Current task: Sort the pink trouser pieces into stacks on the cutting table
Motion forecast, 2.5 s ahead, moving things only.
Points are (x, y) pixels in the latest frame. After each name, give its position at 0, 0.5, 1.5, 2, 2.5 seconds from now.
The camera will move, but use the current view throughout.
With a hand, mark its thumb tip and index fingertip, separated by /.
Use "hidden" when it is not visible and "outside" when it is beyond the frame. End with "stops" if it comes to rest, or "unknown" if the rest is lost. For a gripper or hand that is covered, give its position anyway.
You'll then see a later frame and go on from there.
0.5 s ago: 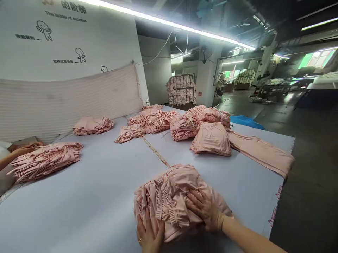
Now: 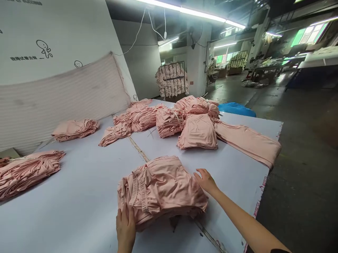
stack of folded pink trousers: (161, 193) (164, 193) (162, 207) stops
pink trousers with pocket: hidden (164, 184) (160, 182) (161, 187) (177, 185)
left hand: (129, 208)/(128, 202) (133, 200)/(128, 201) (158, 190)/(150, 178) (141, 209)/(135, 212) (134, 205)/(132, 191)
right hand: (194, 175)/(192, 174) (189, 176)/(189, 180) (164, 178)/(161, 175) (186, 165)/(187, 172) (210, 155)/(209, 158)

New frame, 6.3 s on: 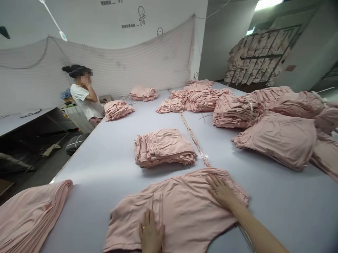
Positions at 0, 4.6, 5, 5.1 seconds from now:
pink trousers with pocket: (177, 211) (187, 166) stops
pink trousers with pocket: (165, 142) (165, 142) (163, 149) (163, 159)
right hand: (209, 190)/(206, 179) (190, 141)/(193, 145) (195, 146)/(196, 150) (198, 157)/(199, 160)

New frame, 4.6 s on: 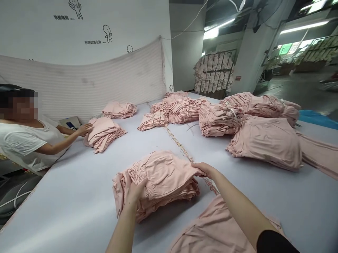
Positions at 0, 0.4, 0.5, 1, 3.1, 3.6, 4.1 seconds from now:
pink trousers with pocket: (158, 174) (162, 197) (167, 225) outside outside outside outside
right hand: (190, 166)/(194, 170) (202, 179)/(204, 182) (215, 200)/(216, 202) outside outside (273, 219)/(264, 211) (273, 229)/(270, 211)

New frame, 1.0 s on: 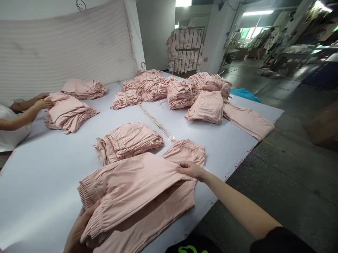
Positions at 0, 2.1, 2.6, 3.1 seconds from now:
pink trousers with pocket: (135, 188) (124, 223) (159, 184) (143, 212)
right hand: (176, 171)/(177, 173) (131, 218)/(128, 213) (198, 146)/(196, 145) (198, 151)/(198, 145)

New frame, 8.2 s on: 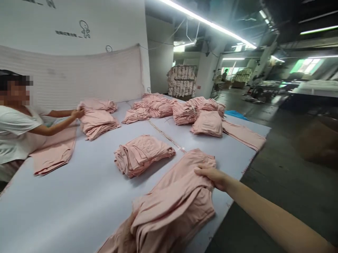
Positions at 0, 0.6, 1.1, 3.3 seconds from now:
left hand: (142, 201)/(149, 197) (149, 218)/(143, 211) (145, 223)/(139, 217) (133, 244)/(130, 246)
right hand: (192, 168)/(196, 169) (199, 196)/(203, 195) (202, 205)/(202, 203) (211, 154)/(210, 151)

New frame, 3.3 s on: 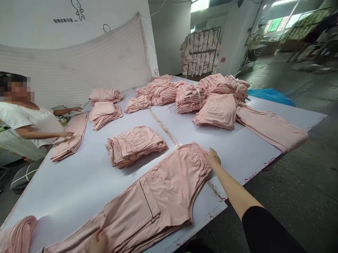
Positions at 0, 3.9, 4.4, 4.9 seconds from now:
pink trousers with pocket: (145, 204) (175, 172) stops
pink trousers with pocket: (137, 139) (131, 141) (122, 149) (116, 149)
left hand: (104, 232)/(104, 231) (126, 148)/(124, 148) (106, 159)/(108, 154) (103, 144)/(109, 140)
right hand: (205, 153)/(207, 148) (141, 149)/(137, 143) (130, 168)/(125, 152) (118, 149)/(119, 150)

